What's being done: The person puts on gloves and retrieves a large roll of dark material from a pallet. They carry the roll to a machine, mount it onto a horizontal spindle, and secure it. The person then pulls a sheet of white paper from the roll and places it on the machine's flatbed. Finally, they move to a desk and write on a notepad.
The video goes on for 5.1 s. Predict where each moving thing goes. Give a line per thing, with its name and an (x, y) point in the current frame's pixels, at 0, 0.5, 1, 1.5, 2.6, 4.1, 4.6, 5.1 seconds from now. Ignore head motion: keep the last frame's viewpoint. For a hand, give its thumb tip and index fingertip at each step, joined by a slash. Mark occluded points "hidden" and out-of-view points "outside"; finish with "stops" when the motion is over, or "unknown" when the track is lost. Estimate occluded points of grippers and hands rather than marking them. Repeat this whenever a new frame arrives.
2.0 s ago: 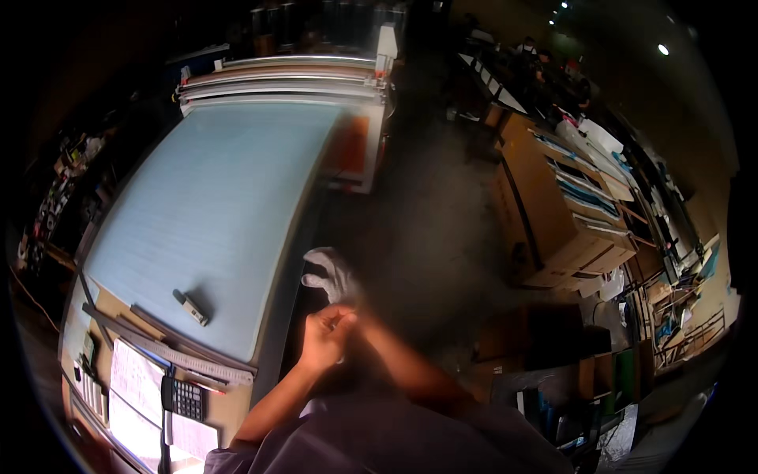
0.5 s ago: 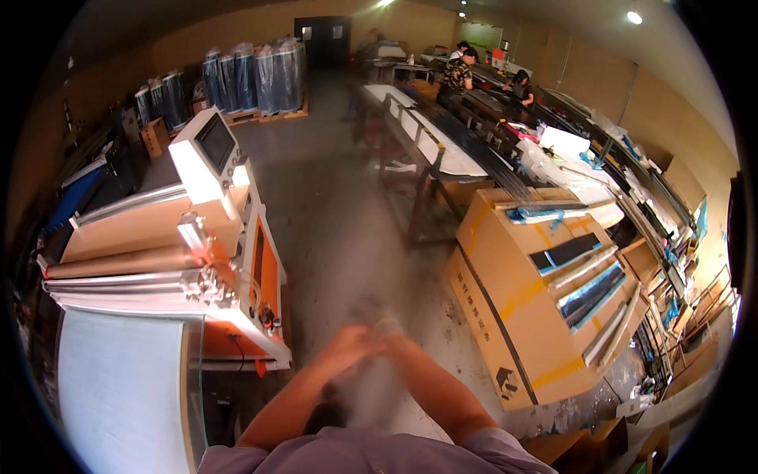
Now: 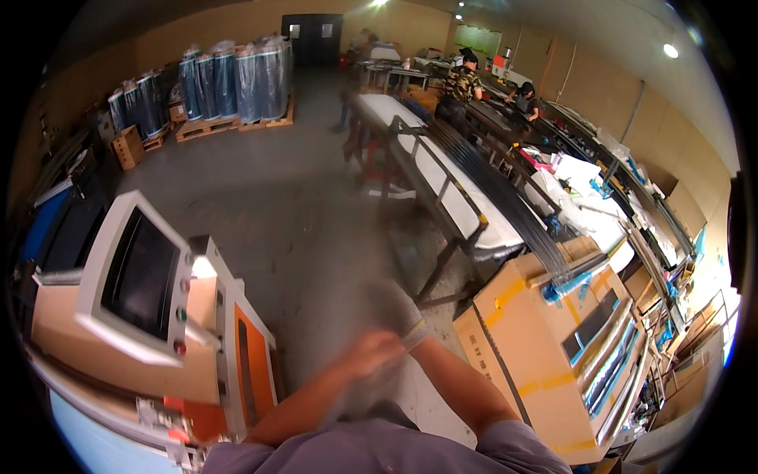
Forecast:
left hand: (401, 346)/(402, 350) (305, 180)/(305, 187) (237, 145)/(238, 153) (189, 141)/(185, 147) (135, 125)/(138, 127) (100, 126)/(99, 125) (95, 136)/(95, 136) (90, 127)/(91, 127)
right hand: (379, 290)/(368, 283) (320, 178)/(321, 182) (244, 159)/(244, 165) (203, 128)/(201, 131) (140, 127)/(140, 127) (102, 132)/(102, 133) (94, 130)/(95, 129) (89, 129)/(90, 130)

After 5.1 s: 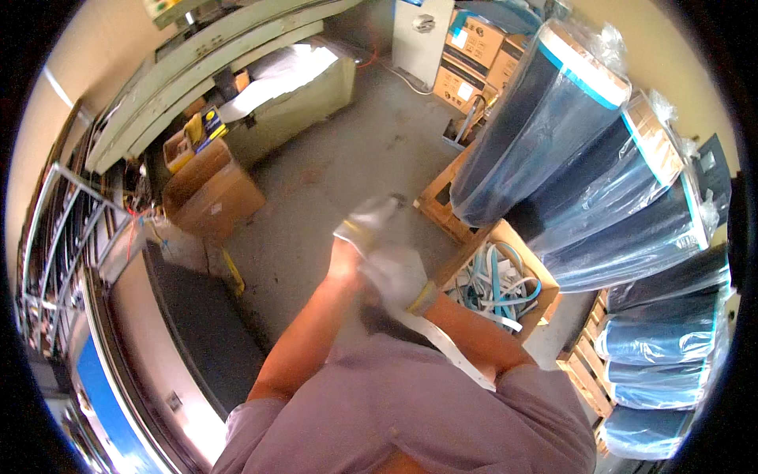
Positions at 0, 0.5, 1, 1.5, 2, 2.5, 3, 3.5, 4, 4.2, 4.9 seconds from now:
large dark film roll on cardboard core: hidden (524, 72) (524, 72) (524, 72) (552, 57) (558, 101) (537, 73) (516, 74) (461, 37) (432, 26) (371, 36)
large clear plastic bag: hidden (528, 64) (528, 64) (528, 64) (558, 51) (562, 99) (544, 66) (525, 67) (470, 27) (439, 14) (374, 22)
left hand: (379, 215)/(388, 200) (370, 91)/(375, 100) (429, 72)/(431, 75) (435, 54)/(432, 58) (427, 72)/(421, 75) (480, 62)/(476, 65) (497, 71)/(498, 79) (487, 83)/(490, 101) (433, 43)/(448, 64) (399, 34)/(412, 50) (349, 15)/(349, 8)
right hand: (362, 267)/(372, 268) (348, 122)/(358, 125) (398, 57)/(403, 61) (464, 44)/(466, 47) (561, 39)/(565, 43) (616, 79)/(618, 82) (571, 31)/(583, 38) (527, 5)/(543, 8) outside outside (395, 24)/(412, 13)

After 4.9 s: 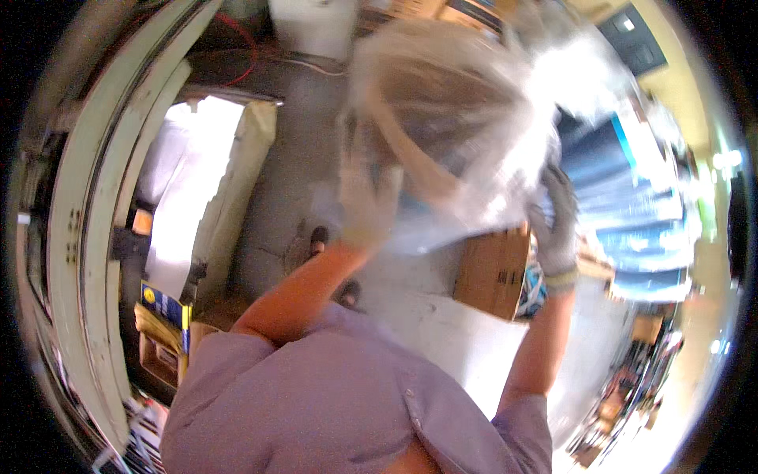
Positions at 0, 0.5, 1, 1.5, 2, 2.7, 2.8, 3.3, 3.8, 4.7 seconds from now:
large dark film roll on cardboard core: (420, 160) (388, 173) (406, 259) (459, 411) (461, 456) outside outside (541, 416) (514, 430) (555, 467)
large clear plastic bag: (432, 142) (379, 147) (407, 266) (465, 419) (471, 464) outside outside (551, 423) (519, 437) (563, 472)
left hand: (399, 160)/(368, 119) (274, 177)/(274, 150) (343, 358)/(339, 346) (448, 415)/(462, 407) (472, 452)/(497, 448) outside outside (597, 420)/(599, 405) (554, 445)/(562, 438) outside
right hand: (529, 204)/(547, 168) (366, 250)/(377, 226) (453, 357)/(473, 335) outside/(454, 470) outside outside outside (523, 471)/(528, 468) outside outside

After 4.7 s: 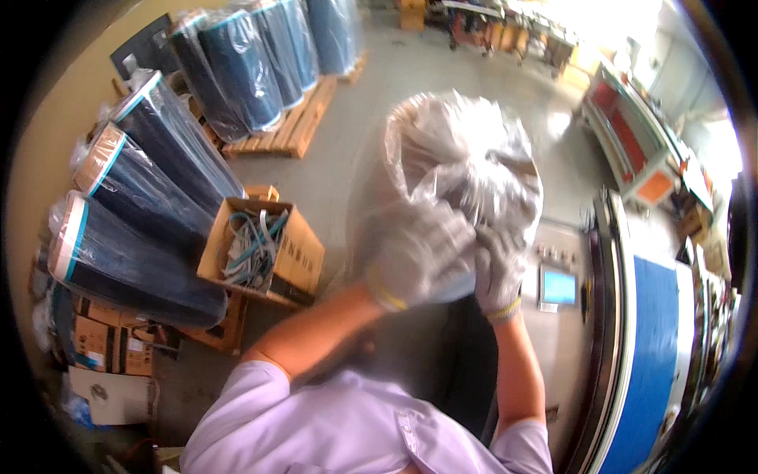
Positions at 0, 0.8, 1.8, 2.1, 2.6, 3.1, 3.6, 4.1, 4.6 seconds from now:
large dark film roll on cardboard core: (438, 207) (435, 60) (398, 29) (402, 23) (405, 19) (393, 11) (380, 7) (378, 7) (385, 16)
large clear plastic bag: (448, 184) (438, 51) (402, 23) (404, 18) (407, 15) (393, 7) (380, 3) (377, 4) (388, 12)
left hand: (466, 267)/(467, 225) (443, 51)/(444, 42) (389, 4)/outside (405, 18)/(404, 4) (394, 3)/outside outside (384, 5)/(381, 1) (389, 7)/(388, 5) (391, 8)/(392, 3)
right hand: (480, 250)/(482, 236) (482, 69)/(478, 66) (409, 26)/(411, 14) (428, 24)/(429, 14) (422, 22)/(423, 6) (400, 16)/(398, 0) (398, 0)/outside (394, 2)/(394, 3) (407, 3)/(407, 5)

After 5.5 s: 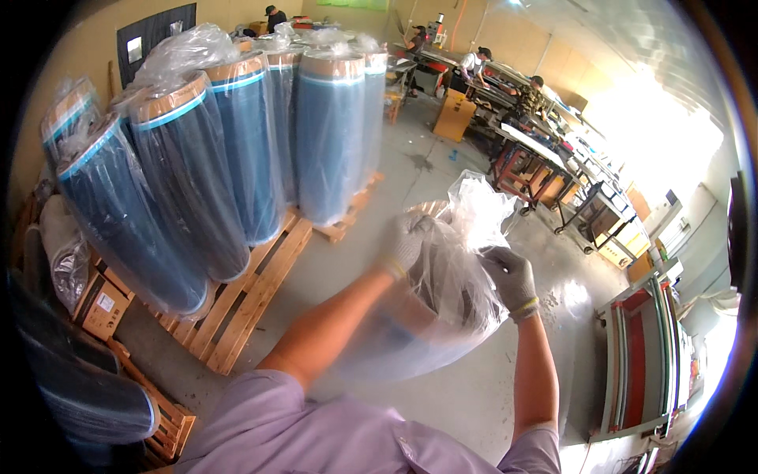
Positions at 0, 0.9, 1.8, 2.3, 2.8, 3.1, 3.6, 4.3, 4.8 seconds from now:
large dark film roll on cardboard core: (415, 310) (424, 311) (369, 299) (384, 311) (394, 307) (398, 311) (378, 304) (418, 309) (418, 309)
large clear plastic bag: (432, 290) (442, 287) (399, 285) (400, 300) (397, 297) (395, 300) (362, 281) (418, 315) (418, 304)
left hand: (429, 220)/(431, 220) (416, 216)/(410, 228) (409, 339)/(420, 323) (208, 197)/(211, 195) (98, 100)/(96, 101) (94, 102)/(97, 98) (177, 106)/(181, 82) (322, 344)/(340, 324) (362, 249)/(367, 229)
right hand: (483, 266)/(482, 249) (535, 289)/(534, 290) (406, 318)/(398, 299) (442, 265)/(477, 243) (458, 267)/(483, 265) (459, 267)/(467, 268) (379, 314)/(393, 293) (317, 368)/(361, 350) (418, 396)/(443, 387)

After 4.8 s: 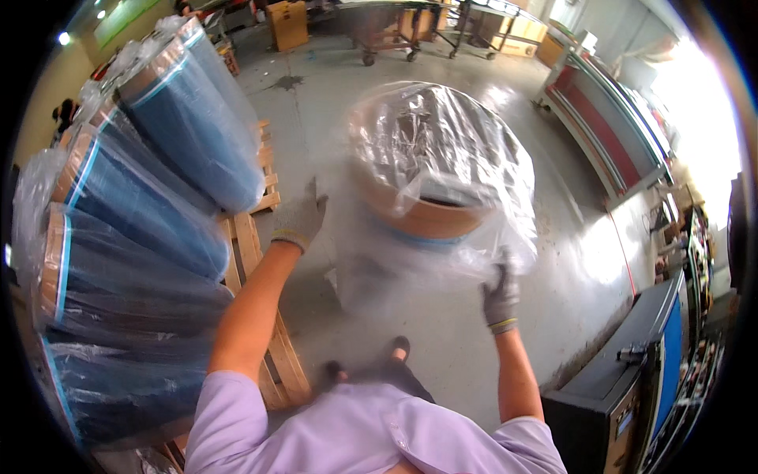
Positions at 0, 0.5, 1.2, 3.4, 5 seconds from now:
large dark film roll on cardboard core: (415, 213) (415, 213) (450, 161) (461, 149) hidden
large clear plastic bag: (426, 207) (412, 242) (420, 275) (399, 244) (376, 233)
left hand: (332, 201)/(318, 178) (349, 133)/(347, 126) (424, 191)/(403, 186) (382, 46)/(388, 35) (365, 240)/(365, 243)
right hand: (486, 283)/(501, 260) (495, 202)/(497, 195) (447, 269)/(448, 269) (416, 252)/(426, 250) unknown

